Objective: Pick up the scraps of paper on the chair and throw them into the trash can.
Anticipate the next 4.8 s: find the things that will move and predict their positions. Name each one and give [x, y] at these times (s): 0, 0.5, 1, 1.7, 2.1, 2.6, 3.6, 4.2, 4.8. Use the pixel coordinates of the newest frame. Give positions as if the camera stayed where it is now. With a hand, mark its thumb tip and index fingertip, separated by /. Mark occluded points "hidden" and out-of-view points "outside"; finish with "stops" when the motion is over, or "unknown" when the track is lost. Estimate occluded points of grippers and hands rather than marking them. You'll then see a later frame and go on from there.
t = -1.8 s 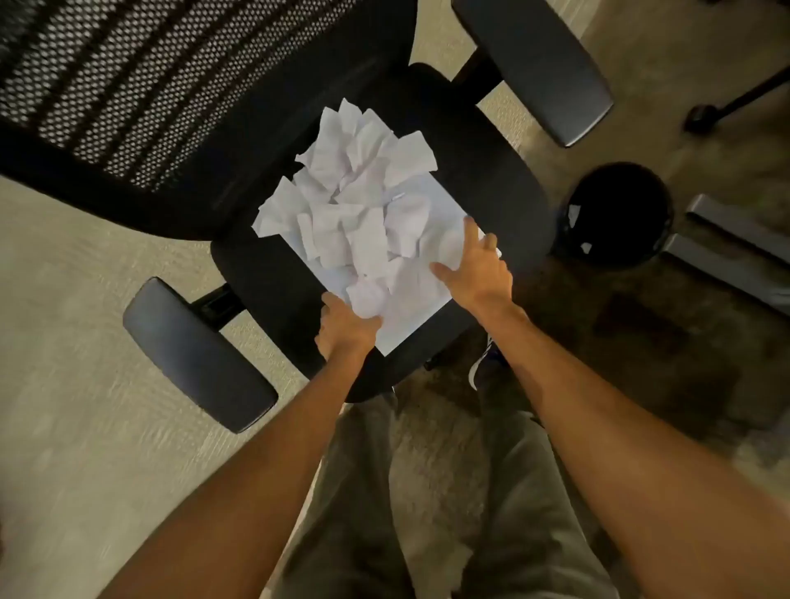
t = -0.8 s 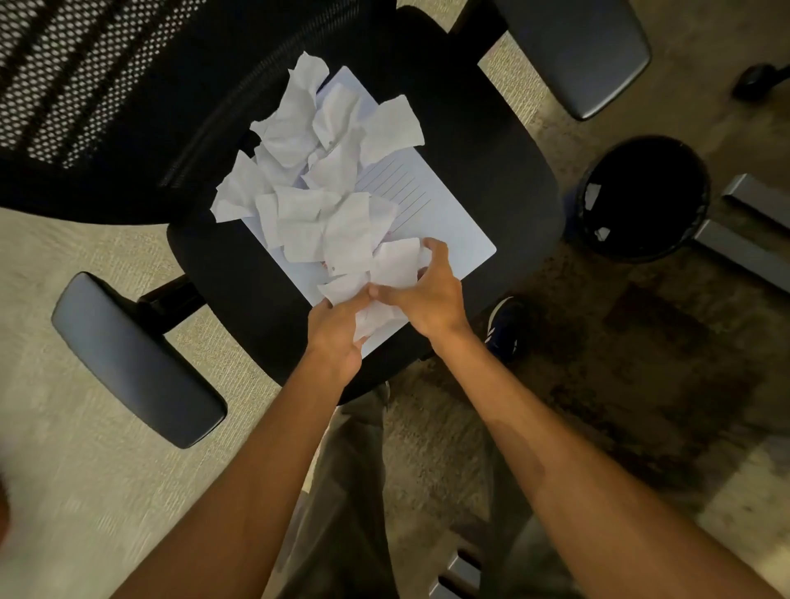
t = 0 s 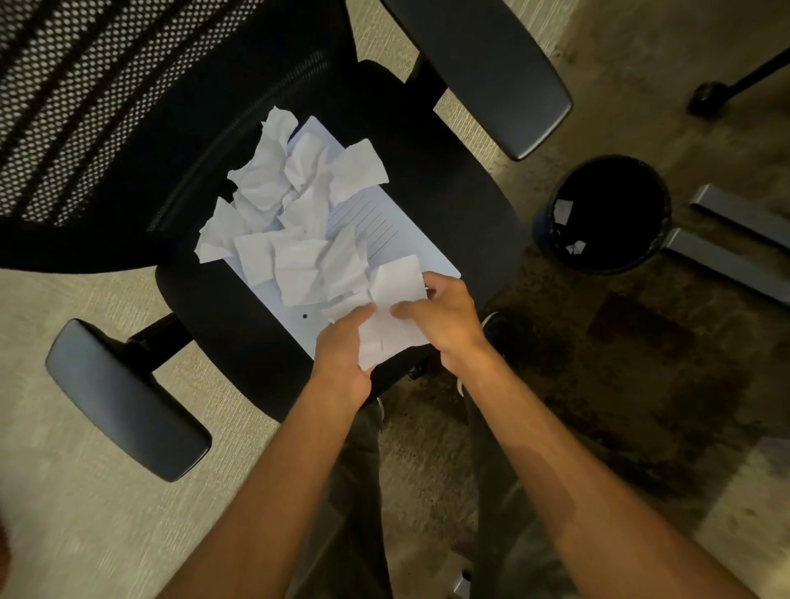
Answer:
bunch of white paper scraps: [390, 309] [414, 287] [445, 297] [528, 269] [588, 236] [604, 220] [577, 219] stops
left hand: [376, 302]/[363, 295] [386, 258]/[377, 257] [425, 273]/[415, 265] [510, 245]/[510, 245] [583, 212]/[585, 211] [594, 201]/[596, 199] [614, 172]/[593, 191] [645, 160]/[618, 170] [463, 188]/[475, 187]
right hand: [389, 303]/[400, 284] [422, 280]/[428, 257] [462, 293]/[461, 266] [556, 272]/[561, 243] [615, 240]/[624, 222] [625, 229]/[636, 219] [635, 228]/[634, 233] [664, 202]/[657, 197] [496, 216]/[491, 212]

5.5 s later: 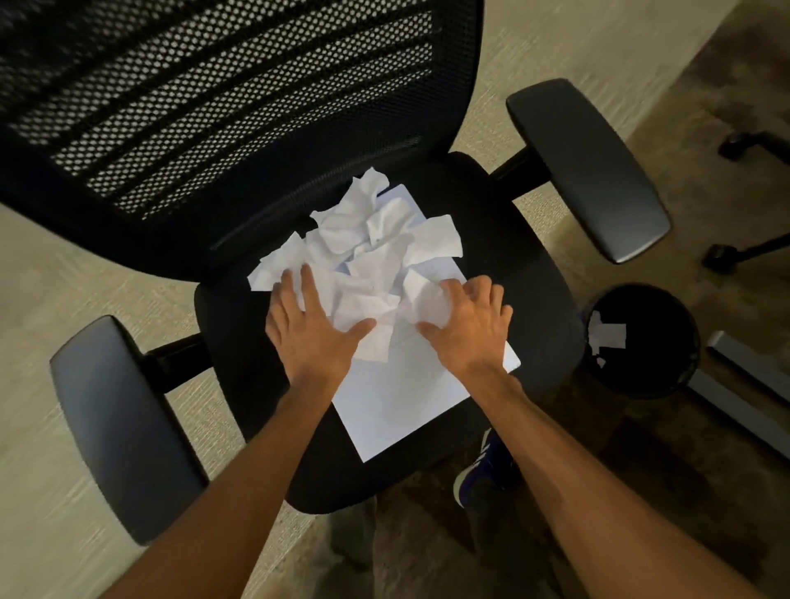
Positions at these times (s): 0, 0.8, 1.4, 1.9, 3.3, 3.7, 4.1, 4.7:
bunch of white paper scraps: [368, 319] [382, 339] [378, 341] [456, 346] [615, 351] [607, 339] stops
left hand: [373, 318]/[301, 268] [344, 340]/[322, 313] [368, 344]/[356, 323] [451, 336]/[437, 315] [629, 337]/[627, 327] [659, 321]/[627, 306] [686, 322]/[665, 307] [615, 302]/[620, 299]
right hand: [417, 322]/[446, 287] [428, 327]/[433, 316] [385, 338]/[396, 317] [480, 349]/[512, 313] [655, 354]/[652, 358] [667, 358]/[649, 367] [729, 348]/[704, 344] [698, 330]/[653, 317]

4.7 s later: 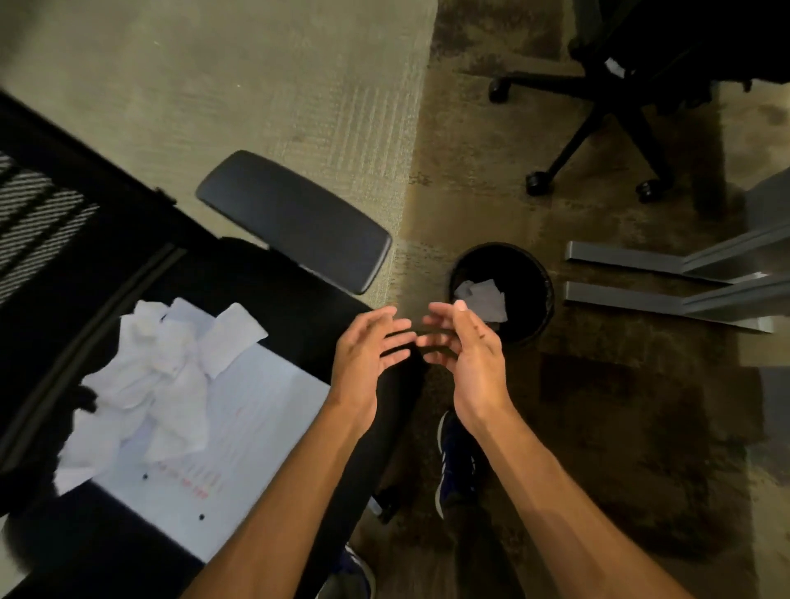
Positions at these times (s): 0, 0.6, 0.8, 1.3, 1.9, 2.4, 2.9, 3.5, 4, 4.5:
bunch of white paper scraps: [176, 395] [176, 395] [176, 395] [171, 388] [191, 420] [247, 406] [406, 344] [480, 306] [486, 304] [480, 300]
left hand: [388, 318]/[396, 309] [168, 428]/[128, 441] [165, 427]/[111, 451] [184, 413]/[112, 430] [162, 434]/[139, 430] [195, 417]/[181, 406] [375, 334]/[368, 325] [474, 279]/[467, 284] [487, 282]/[478, 278] [489, 277]/[466, 268]
right hand: [459, 308]/[429, 311] [213, 355]/[231, 336] [185, 354]/[213, 317] [166, 370]/[189, 343] [185, 407]/[180, 393] [244, 391]/[241, 378] [423, 337]/[424, 323] [503, 307]/[512, 297] [505, 302]/[510, 297] [509, 309]/[512, 309]

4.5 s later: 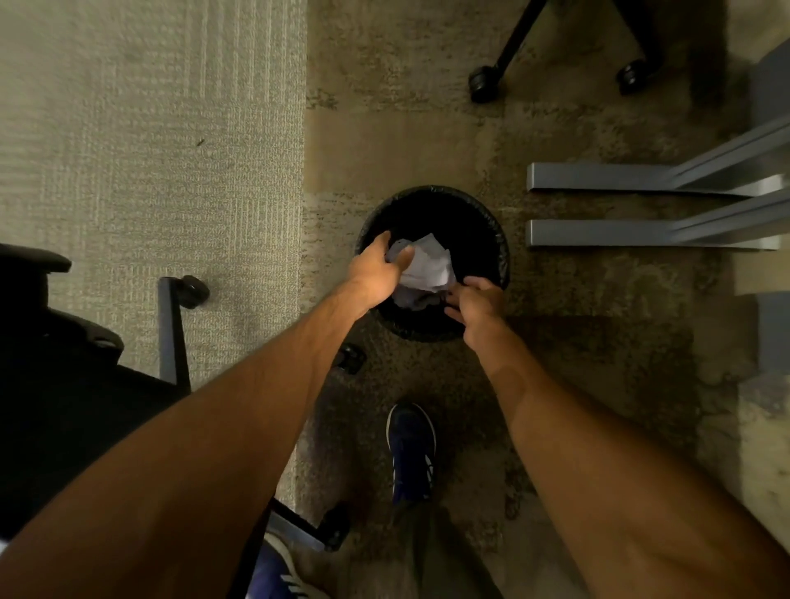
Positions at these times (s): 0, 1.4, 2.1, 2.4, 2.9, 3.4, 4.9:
bunch of white paper scraps: outside outside outside outside outside outside [301, 432]
left hand: [414, 245]/[385, 232] outside outside outside outside outside [176, 485]/[171, 476]
right hand: [453, 285]/[459, 282] outside outside outside outside outside [239, 479]/[252, 486]

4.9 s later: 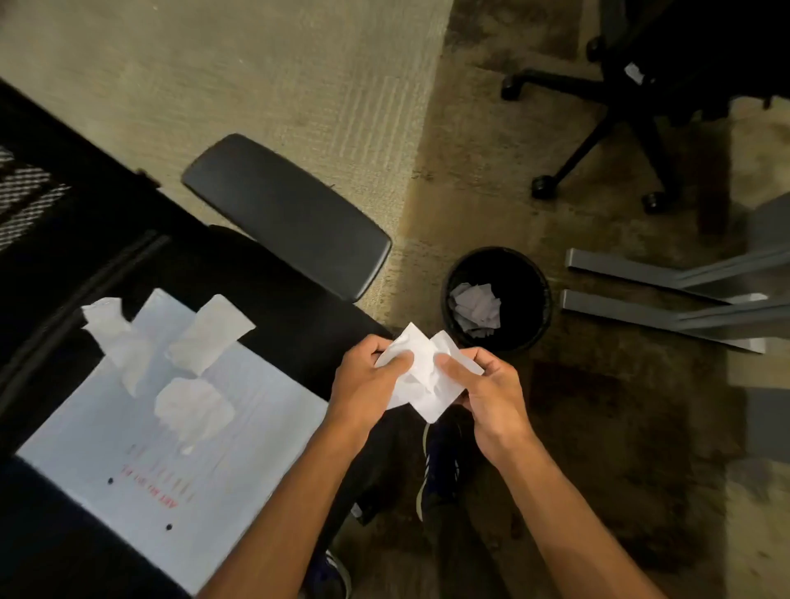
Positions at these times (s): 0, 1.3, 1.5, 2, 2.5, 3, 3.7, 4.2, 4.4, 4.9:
bunch of white paper scraps: [427, 371] [481, 305] stops
bunch of white paper scraps: [183, 364] [183, 364] [183, 364] [183, 364] [183, 364] [183, 364] [200, 367] [145, 333] [137, 327] [141, 346]
left hand: [408, 354]/[403, 350] [486, 279]/[480, 290] [489, 274]/[484, 288] [482, 273]/[480, 277] [330, 351]/[337, 332] [198, 403]/[145, 385] [172, 406]/[153, 397] [60, 367]/[67, 350] [67, 351]/[72, 332] [96, 371]/[93, 356]
right hand: [437, 359]/[442, 364] [521, 301]/[512, 305] [533, 296]/[520, 307] [537, 293]/[526, 287] [403, 351]/[396, 345] [222, 377]/[231, 336] [221, 337]/[231, 312] [169, 313]/[160, 295] [128, 314]/[141, 295] [128, 339]/[135, 318]

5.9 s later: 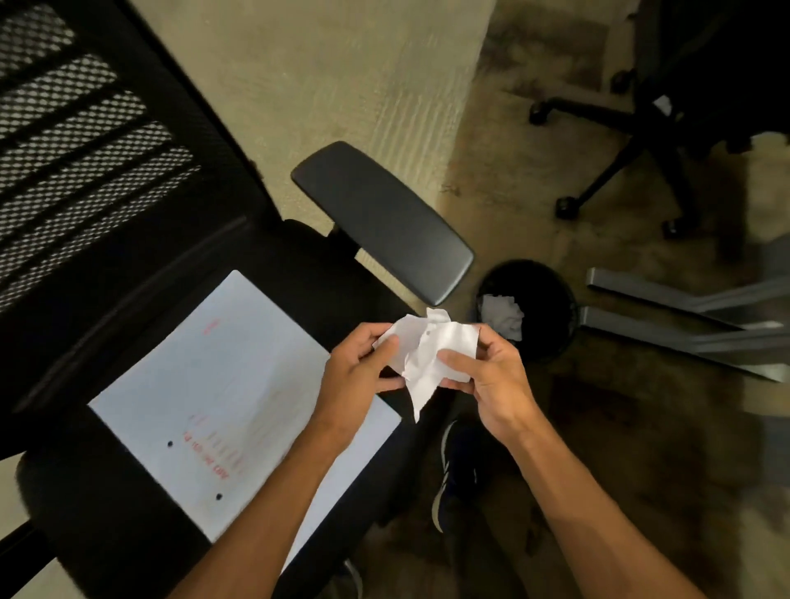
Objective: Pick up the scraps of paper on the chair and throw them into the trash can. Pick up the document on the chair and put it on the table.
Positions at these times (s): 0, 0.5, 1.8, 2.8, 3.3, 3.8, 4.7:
bunch of white paper scraps: [428, 352] [520, 342] [508, 317] [508, 317] [508, 317] [508, 317] hidden
white document with red print: [241, 411] [241, 411] [241, 411] [241, 411] [241, 411] [241, 411] [262, 415]
left hand: [396, 341]/[399, 326] [525, 342]/[528, 316] [521, 303]/[493, 289] [510, 323]/[505, 309] [285, 370]/[264, 347] [201, 463]/[161, 476] [80, 449]/[58, 409]
right hand: [436, 353]/[445, 333] [538, 337]/[548, 320] [552, 320]/[568, 329] [535, 337]/[520, 337] [369, 352]/[362, 353] [323, 368]/[335, 340] [399, 430]/[405, 408]

